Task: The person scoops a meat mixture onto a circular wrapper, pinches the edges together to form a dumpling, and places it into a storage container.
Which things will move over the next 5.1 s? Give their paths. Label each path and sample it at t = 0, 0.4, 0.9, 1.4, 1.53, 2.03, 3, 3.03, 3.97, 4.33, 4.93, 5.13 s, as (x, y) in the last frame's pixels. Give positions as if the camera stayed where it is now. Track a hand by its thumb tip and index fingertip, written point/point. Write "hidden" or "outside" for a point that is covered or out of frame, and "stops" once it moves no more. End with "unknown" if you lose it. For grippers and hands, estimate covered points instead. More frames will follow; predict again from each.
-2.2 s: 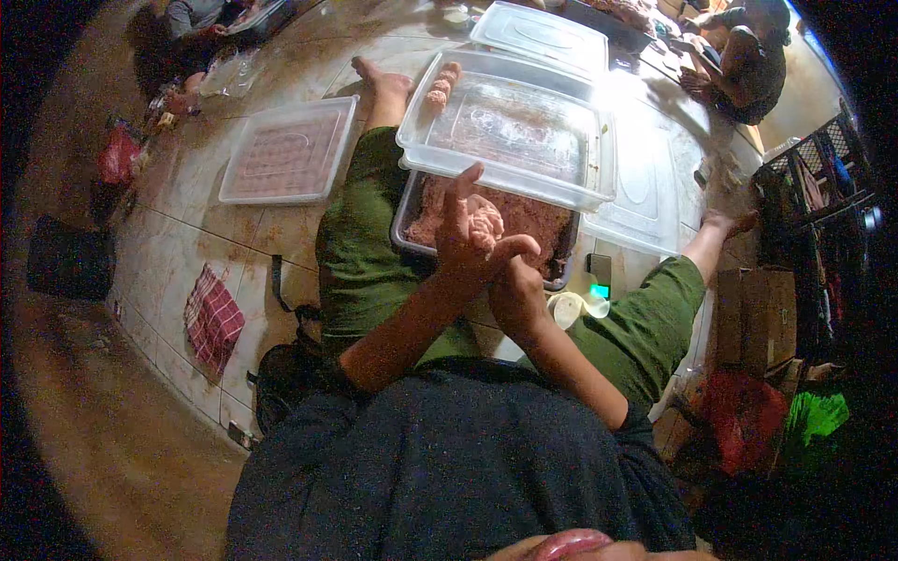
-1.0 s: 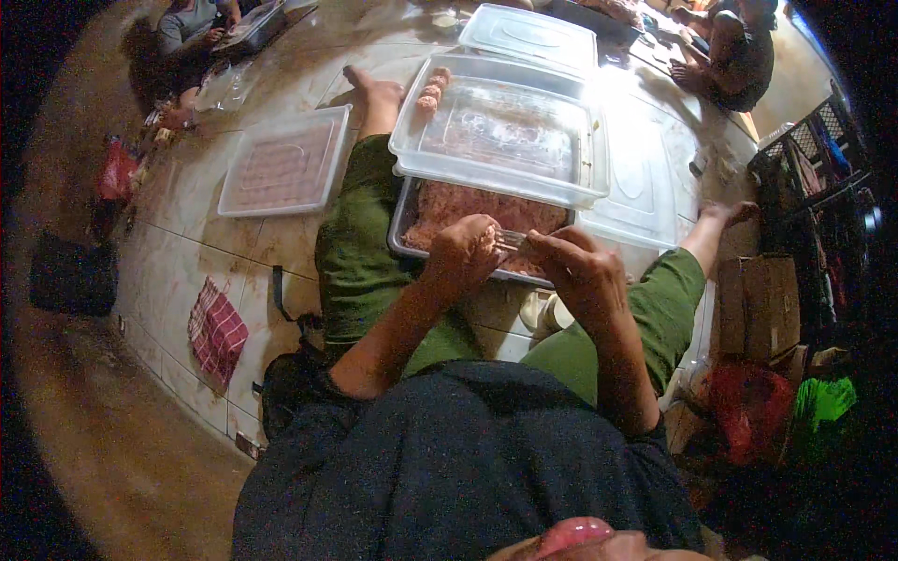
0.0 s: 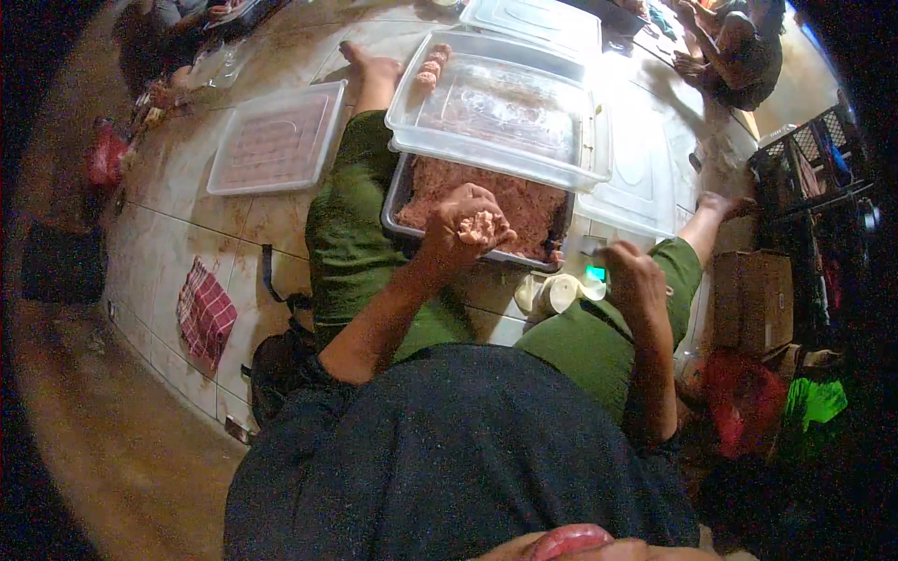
meat-filled dumpling: (478, 227) (487, 224) (476, 224) (486, 231) (486, 227) (482, 213) (479, 215) (481, 216) (459, 210) (456, 224) stops
metal fork: (595, 257) (516, 238) (526, 237) (526, 247) (518, 242) (547, 231) (546, 222) (550, 221) (521, 221) (500, 224) (501, 226) (511, 224)
left hand: (505, 235)/(502, 208) (518, 247)/(506, 229) (506, 239)/(487, 193) (506, 245)/(499, 224) (508, 246)/(498, 233) (508, 244)/(475, 169) (505, 243)/(477, 175) (506, 244)/(470, 168) (489, 223)/(453, 169) (473, 237)/(473, 200) (477, 237)/(467, 218) (481, 241)/(467, 194)
right hand: (608, 264)/(598, 254) (535, 257)/(525, 240) (542, 252)/(539, 237) (533, 264)/(528, 246) (530, 263)/(522, 244) (551, 251)/(548, 233) (553, 248)/(546, 230) (555, 247)/(550, 229) (527, 237)/(522, 221) (507, 241)/(503, 226) (507, 243)/(493, 226) (523, 241)/(515, 224)

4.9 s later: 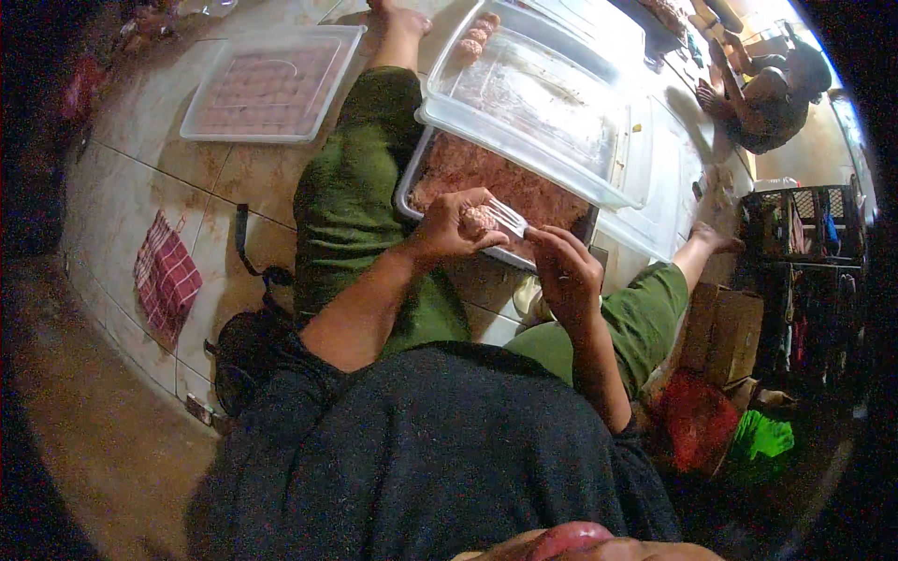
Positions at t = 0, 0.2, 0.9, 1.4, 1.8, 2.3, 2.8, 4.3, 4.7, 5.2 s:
meat-filled dumpling: (477, 220) (478, 217) (496, 239) (490, 233) (535, 265) (596, 259) (597, 260) (608, 268) (483, 242) (447, 200)
metal fork: (526, 231) (533, 229) (534, 249) (551, 242) (546, 241) (541, 241) (541, 241) (541, 241) (541, 241) (551, 217)
left hand: (500, 239)/(492, 216) (506, 246)/(499, 190) (521, 273)/(529, 199) (515, 271)/(508, 179) (524, 318)/(532, 202) (469, 192)/(454, 149) (462, 189)/(454, 154) (504, 267)/(522, 211) (494, 272)/(517, 202) (480, 220)/(458, 139)
right hand: (534, 254)/(526, 235) (548, 253)/(545, 234) (547, 268)/(545, 254) (543, 254)/(553, 219) (535, 282)/(555, 231) (588, 259)/(592, 254) (576, 296)/(583, 278) (594, 275)/(620, 242) (534, 249)/(541, 192) (540, 223)/(545, 223)

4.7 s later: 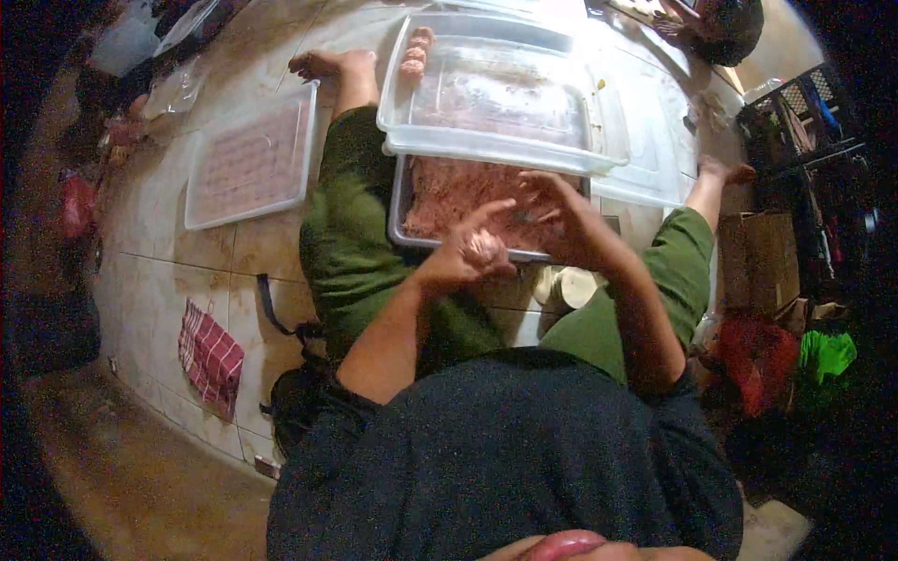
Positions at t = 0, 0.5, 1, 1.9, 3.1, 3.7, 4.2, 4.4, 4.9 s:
meat-filled dumpling: (483, 248) (434, 221) (446, 216) (509, 255) (480, 241) (508, 251) (502, 248) (497, 248) (491, 255)
metal fork: (540, 220) (551, 202) (548, 208) (556, 262) (549, 217) (552, 256) (547, 258) (545, 255) (541, 253)
left hand: (502, 274)/(503, 200) (472, 229)/(426, 160) (473, 235)/(415, 162) (543, 284)/(531, 244) (508, 254)/(495, 231) (537, 275)/(522, 251) (529, 257)/(502, 193) (524, 267)/(516, 248) (525, 260)/(511, 221)
right hand: (535, 240)/(521, 183) (541, 211)/(547, 209) (550, 214)/(545, 210) (586, 270)/(576, 255) (563, 227)/(549, 212) (571, 264)/(567, 254) (564, 252)/(554, 244) (558, 267)/(551, 254) (565, 251)/(557, 243)

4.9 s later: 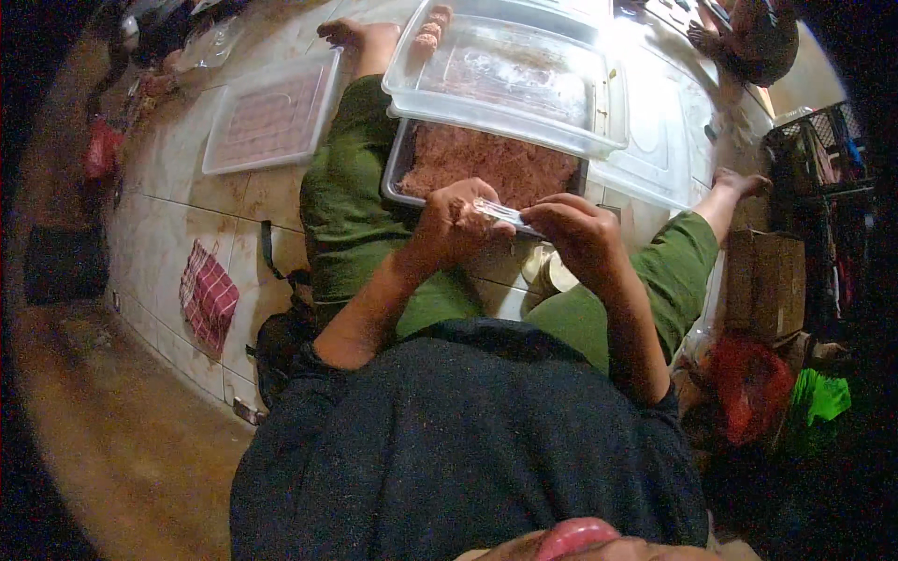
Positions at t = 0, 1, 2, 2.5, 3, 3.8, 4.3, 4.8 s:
meat-filled dumpling: (471, 215) (479, 212) (474, 213) (479, 199) (475, 210) (461, 194) (466, 206) (449, 199)
metal fork: (521, 219) (524, 219) (524, 215) (547, 213) (514, 220) (541, 200) (502, 214) (538, 192)
left hand: (504, 224)/(495, 185) (505, 228)/(493, 206) (505, 231)/(492, 207) (504, 224)/(482, 155) (491, 231)/(485, 209) (492, 222)/(468, 153) (477, 230)/(481, 205) (480, 218)/(467, 150)
right hand: (544, 220)/(536, 209) (546, 225)/(536, 212) (540, 225)/(528, 214) (556, 221)/(549, 209) (526, 229)/(519, 214) (544, 208)/(536, 198) (512, 217)/(503, 205) (540, 211)/(534, 186)

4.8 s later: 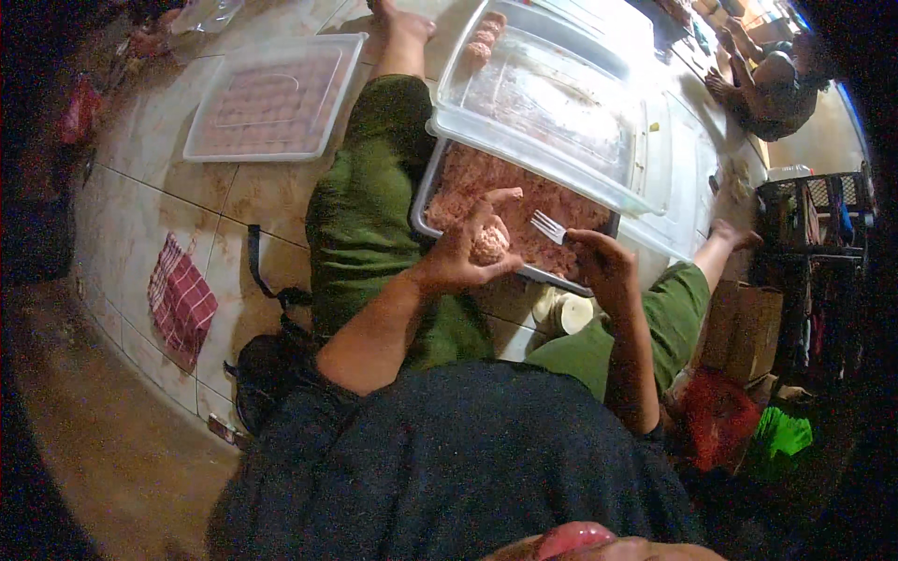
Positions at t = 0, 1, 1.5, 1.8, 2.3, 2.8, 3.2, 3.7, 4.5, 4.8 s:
meat-filled dumpling: (488, 243) (634, 270) (617, 264) (617, 264) (613, 262) (634, 162) (475, 53) (467, 66) (484, 68) (484, 68)
left hand: (520, 268)/(517, 192) (480, 207)/(487, 191) (472, 199)/(463, 168) (465, 201)/(462, 183) (481, 204)/(481, 188) (448, 179)/(441, 159) (455, 176)/(448, 161) (460, 177)/(453, 163) (464, 185)/(468, 177) (461, 192)/(457, 181)
right hand: (571, 262)/(569, 236) (624, 274)/(627, 267) (623, 266)/(624, 254) (636, 273)/(633, 259) (614, 258)/(607, 254) (618, 168)/(621, 147) (468, 79)/(485, 38) (458, 81)/(486, 46) (646, 279)/(647, 266) (567, 289)/(564, 286)

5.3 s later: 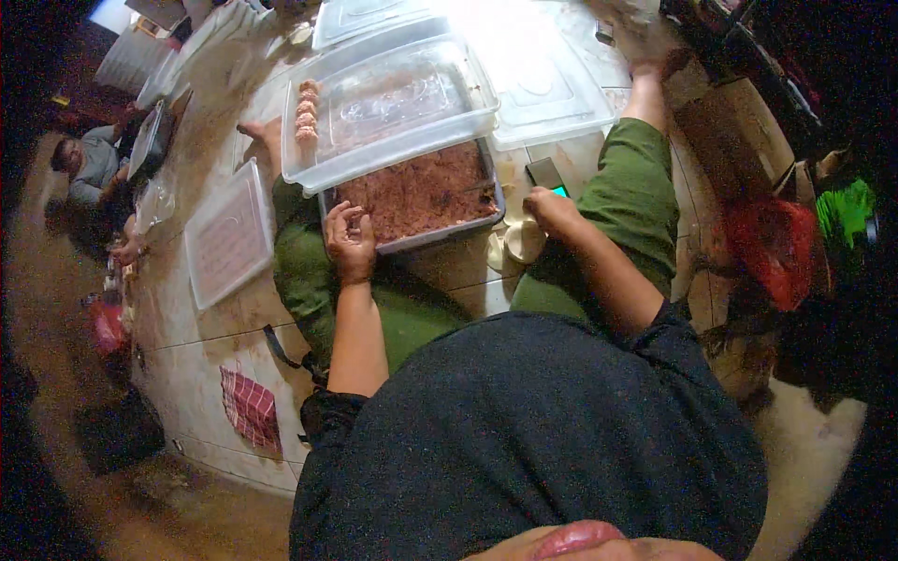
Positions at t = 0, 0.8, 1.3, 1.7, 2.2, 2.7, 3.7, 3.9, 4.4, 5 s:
metal fork: (469, 189) (479, 184) (484, 182) (465, 192) (443, 203) (434, 207) (439, 183) (437, 169) (418, 194) (411, 218)
round dumpling wrapper: (525, 240) (480, 204) (336, 230) (325, 227) (303, 238) (306, 237) (347, 228) (369, 225) (376, 222) (360, 231)
scoop of meat mixture: hidden hidden hidden hidden hidden hidden (416, 192) (410, 173) (386, 207) (371, 223)
left hand: (364, 217)/(356, 212) (452, 230)/(432, 194) (341, 230)/(336, 220) (323, 223)/(320, 207) (297, 230)/(294, 215) (307, 228)/(300, 214) (325, 226)/(340, 208) (342, 215)/(373, 196) (346, 203)/(377, 174) (330, 215)/(363, 183)
right hand: (526, 210)/(526, 210) (501, 206)/(497, 191) (460, 184)/(461, 185) (463, 195)/(455, 186) (437, 199)/(451, 199) (421, 205)/(435, 206) (435, 184)/(441, 183) (434, 172)/(434, 170) (431, 191)/(427, 187) (427, 219)/(421, 211)

